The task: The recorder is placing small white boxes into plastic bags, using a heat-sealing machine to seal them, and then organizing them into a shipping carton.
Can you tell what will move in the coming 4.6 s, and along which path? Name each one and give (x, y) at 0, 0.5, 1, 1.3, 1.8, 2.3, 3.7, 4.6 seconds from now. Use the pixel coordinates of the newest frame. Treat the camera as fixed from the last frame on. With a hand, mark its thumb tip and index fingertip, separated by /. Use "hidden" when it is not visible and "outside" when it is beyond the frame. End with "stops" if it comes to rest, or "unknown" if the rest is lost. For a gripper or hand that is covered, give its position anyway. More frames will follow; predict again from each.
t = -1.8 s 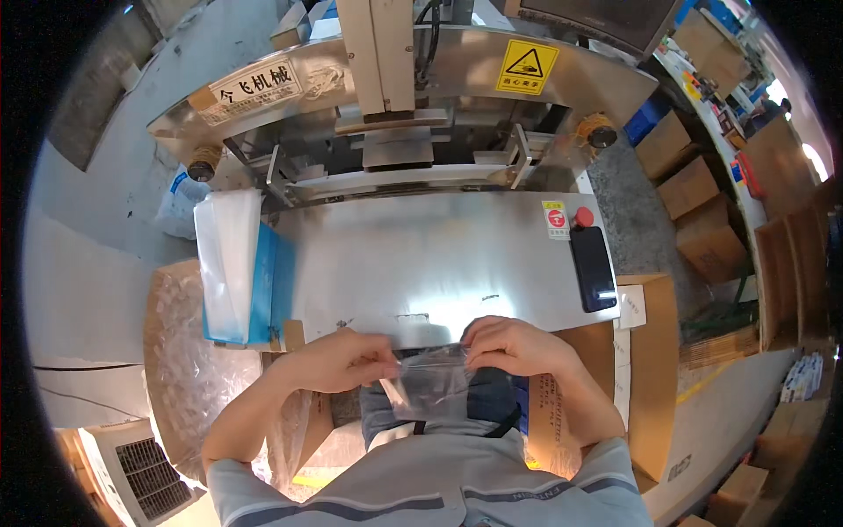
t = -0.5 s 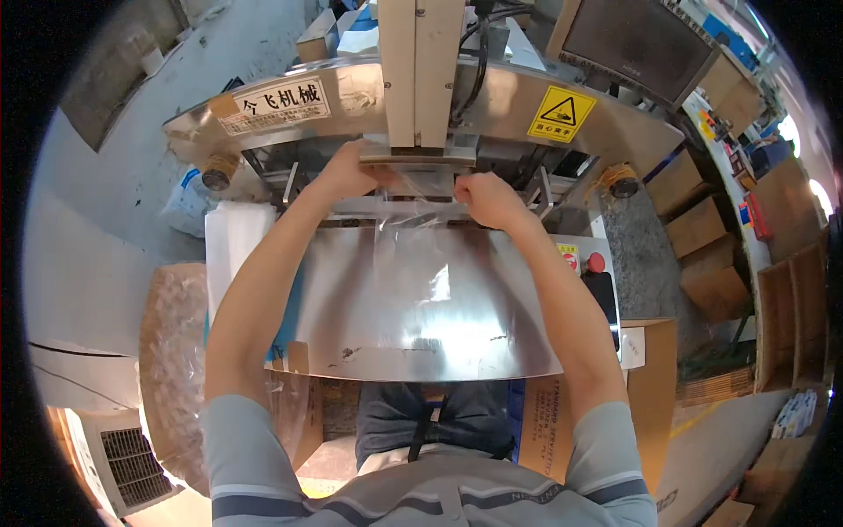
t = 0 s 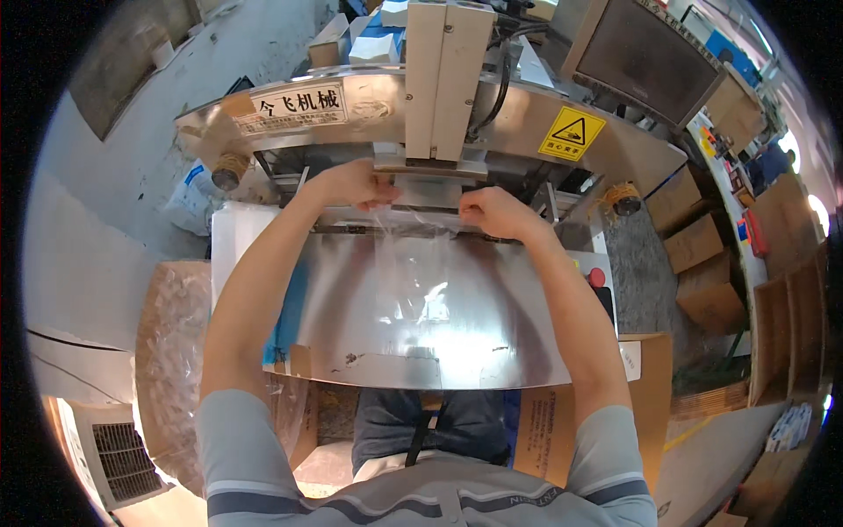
clear plastic bag: (416, 261) (424, 262) (432, 241) (424, 247) (427, 247) (431, 242) hidden hidden
small white box: hidden hidden hidden hidden hidden hidden (425, 253) (451, 299)
left hand: (397, 195)/(389, 197) (429, 198)/(395, 204) (422, 191)/(405, 189) (419, 193)/(412, 180) (455, 338)/(434, 302) (455, 339)/(435, 307) (417, 296)/(372, 267) (388, 245)/(382, 231)
right hand: (472, 218)/(469, 216) (477, 220)/(475, 217) (495, 189)/(490, 183) (444, 218)/(447, 196) (440, 219)/(447, 191) (441, 207)/(452, 179) (486, 280)/(495, 258) (457, 341)/(492, 279)

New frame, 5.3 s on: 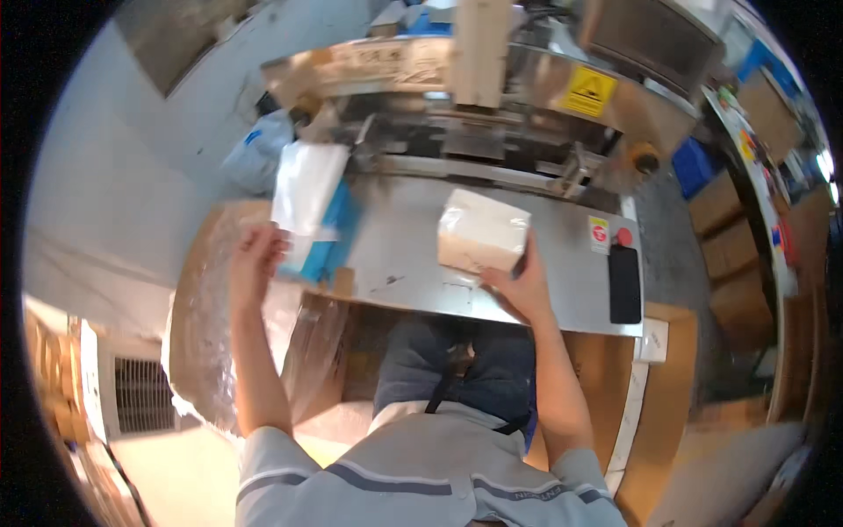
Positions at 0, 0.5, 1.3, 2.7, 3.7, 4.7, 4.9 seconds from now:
small white box: (483, 233) (486, 246) (662, 375) (664, 403) (664, 403) hidden hidden
clear plastic bag: hidden hidden hidden hidden (486, 317) (470, 359) (474, 336)
left hand: (271, 226)/(279, 228) (314, 278)/(309, 260) (524, 298)/(524, 271) (317, 159)/(290, 140) (469, 327)/(479, 323) (444, 358)/(442, 352) (439, 304)/(438, 301)
right hand: (489, 274)/(524, 224) (511, 246)/(511, 236) (655, 385)/(684, 373) (605, 376)/(630, 371) (480, 348)/(495, 314) (489, 396)/(489, 394) (513, 343)/(512, 337)

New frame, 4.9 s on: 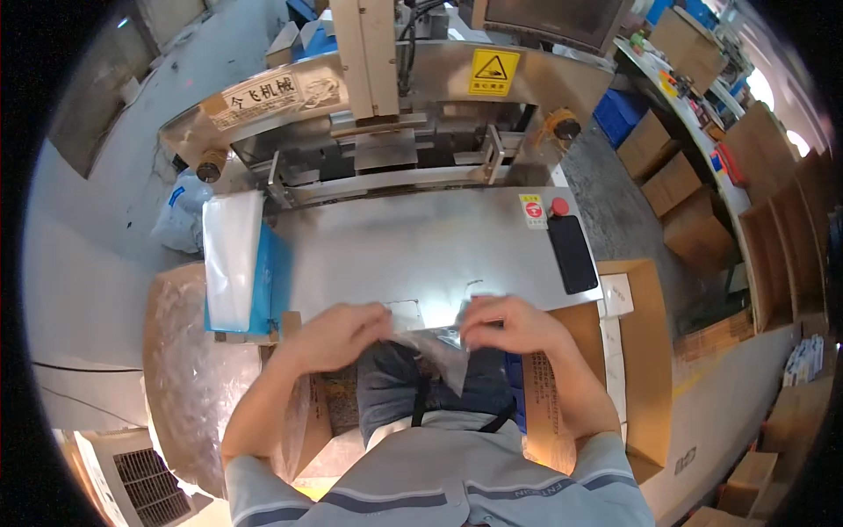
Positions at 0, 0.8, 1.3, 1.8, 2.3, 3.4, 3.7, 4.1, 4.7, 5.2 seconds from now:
clear plastic bag: (433, 349) (383, 212) (392, 213) (393, 205) (391, 199) hidden hidden hidden hidden hidden
small white box: hidden hidden hidden hidden hidden (382, 211) (382, 211) (382, 211) (382, 211) (415, 243)
left hand: (389, 329)/(388, 325) (378, 168)/(373, 162) (411, 285)/(391, 255) (415, 282)/(390, 256) unknown
right hand: (474, 345)/(472, 339) (413, 160)/(413, 157) (399, 182)/(402, 157) (405, 182)/(406, 155) (404, 174)/(407, 152) (429, 200)/(433, 177) (459, 263)/(460, 251) (458, 261)/(458, 252) (445, 228)/(453, 212) (446, 271)/(457, 220)

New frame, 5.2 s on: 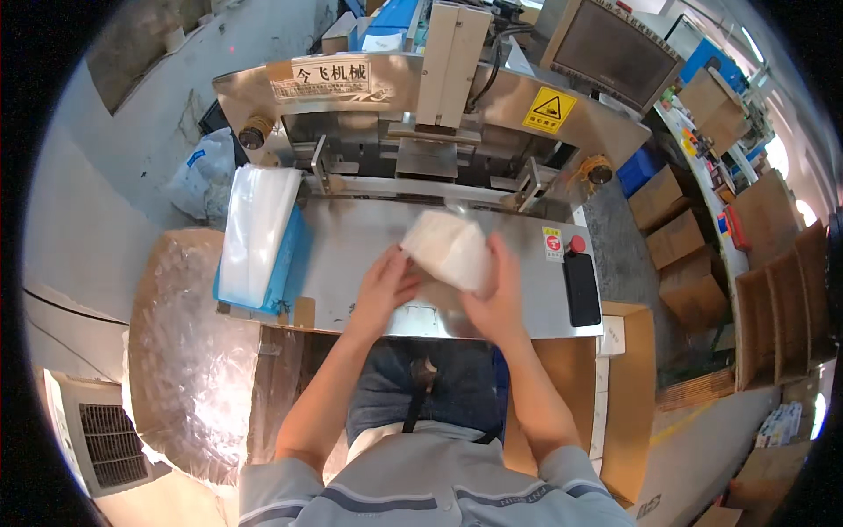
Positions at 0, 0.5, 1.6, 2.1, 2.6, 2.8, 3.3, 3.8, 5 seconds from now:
small white box: (449, 252) (459, 310) (617, 387) (615, 373) stops
clear plastic bag: hidden hidden hidden hidden hidden hidden hidden (247, 221) (477, 372)
left hand: (413, 261)/(409, 253) (437, 329)/(423, 267) (451, 302)/(453, 279) (445, 303)/(451, 290) (227, 280)/(232, 268) (189, 301)/(192, 296) (219, 239)/(215, 232) (230, 204)/(226, 202) (463, 375)/(453, 375)
right hand: (469, 284)/(491, 238) (483, 325)/(499, 292) (619, 395)/(612, 398) (590, 377)/(594, 376) (584, 340)/(589, 331) (589, 342)/(595, 332) (591, 338)/(593, 328) (589, 341)/(595, 334) (496, 361)/(499, 362)

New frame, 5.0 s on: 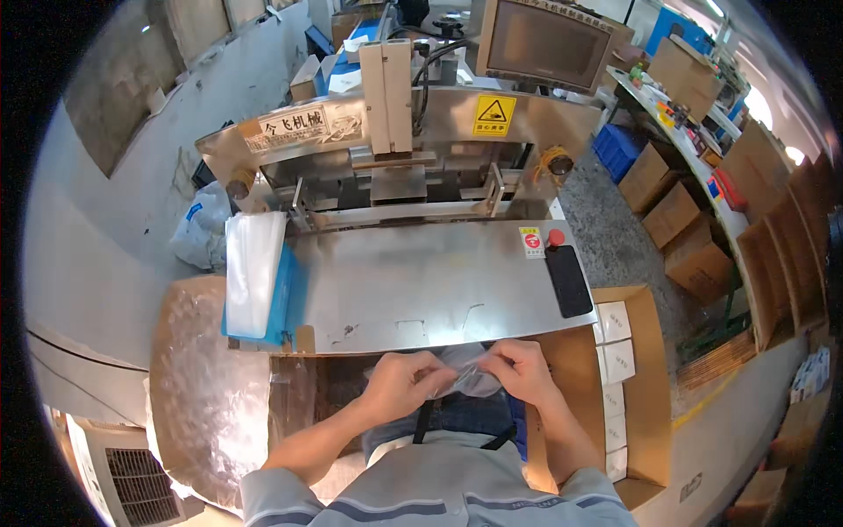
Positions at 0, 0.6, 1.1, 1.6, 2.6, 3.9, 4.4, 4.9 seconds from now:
clear plastic bag: (466, 372) (449, 362) (455, 364) (435, 363) (416, 235) (407, 238) (412, 237) (416, 236)
left hand: (452, 375)/(444, 376) (419, 348)/(418, 333) (444, 372)/(441, 366) (411, 356)/(403, 356) (412, 196)/(403, 190) (434, 309)/(410, 285) stops
right hand: (484, 359)/(488, 360) (484, 357)/(488, 351) (476, 371)/(482, 367) (477, 368)/(482, 366) (438, 195)/(443, 189) (411, 214)/(414, 188) unknown

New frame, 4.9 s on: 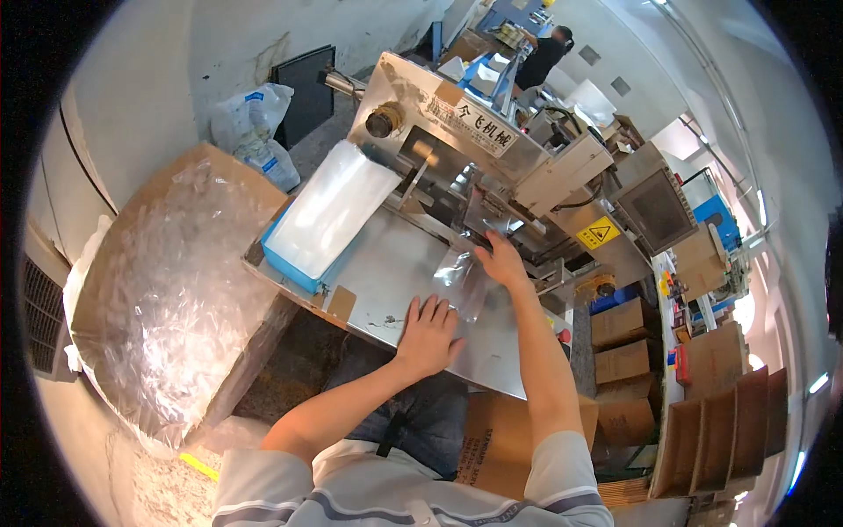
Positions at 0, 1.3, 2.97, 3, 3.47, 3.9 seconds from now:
left hand: (464, 341)/(455, 312) (460, 340)/(454, 310) (453, 332)/(443, 295) (453, 332)/(443, 295) (452, 330)/(443, 295) (450, 259)/(429, 232)
right hand: (481, 249)/(491, 231) (484, 237)/(495, 223) (488, 339)/(492, 330) (488, 339)/(492, 330) (488, 339)/(491, 330) (490, 324)/(496, 312)

